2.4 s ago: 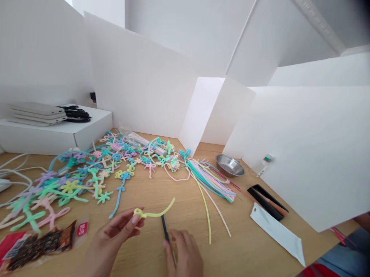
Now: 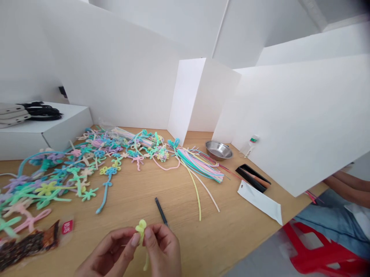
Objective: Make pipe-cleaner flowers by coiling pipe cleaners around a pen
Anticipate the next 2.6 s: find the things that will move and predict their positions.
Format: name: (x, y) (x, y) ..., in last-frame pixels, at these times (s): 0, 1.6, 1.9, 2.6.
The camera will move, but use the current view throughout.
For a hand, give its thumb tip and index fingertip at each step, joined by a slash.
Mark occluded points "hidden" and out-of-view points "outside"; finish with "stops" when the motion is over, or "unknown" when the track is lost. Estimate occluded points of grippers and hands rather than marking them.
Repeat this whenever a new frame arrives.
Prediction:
yellow pipe cleaner: (142, 230) (139, 245) (141, 247) (130, 256)
right hand: (149, 226)/(142, 235) (152, 249)/(151, 241) (156, 247)/(148, 243) (140, 264)/(136, 267)

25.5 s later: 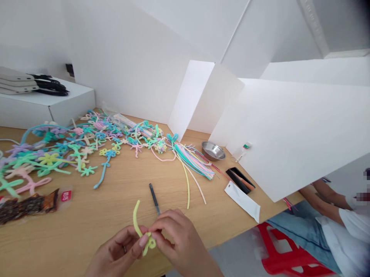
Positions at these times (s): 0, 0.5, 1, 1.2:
yellow pipe cleaner: (143, 236) (144, 244) (137, 244) (138, 241)
right hand: (153, 234)/(148, 232) (155, 246)/(154, 248) (145, 239)/(146, 245) (146, 234)/(146, 241)

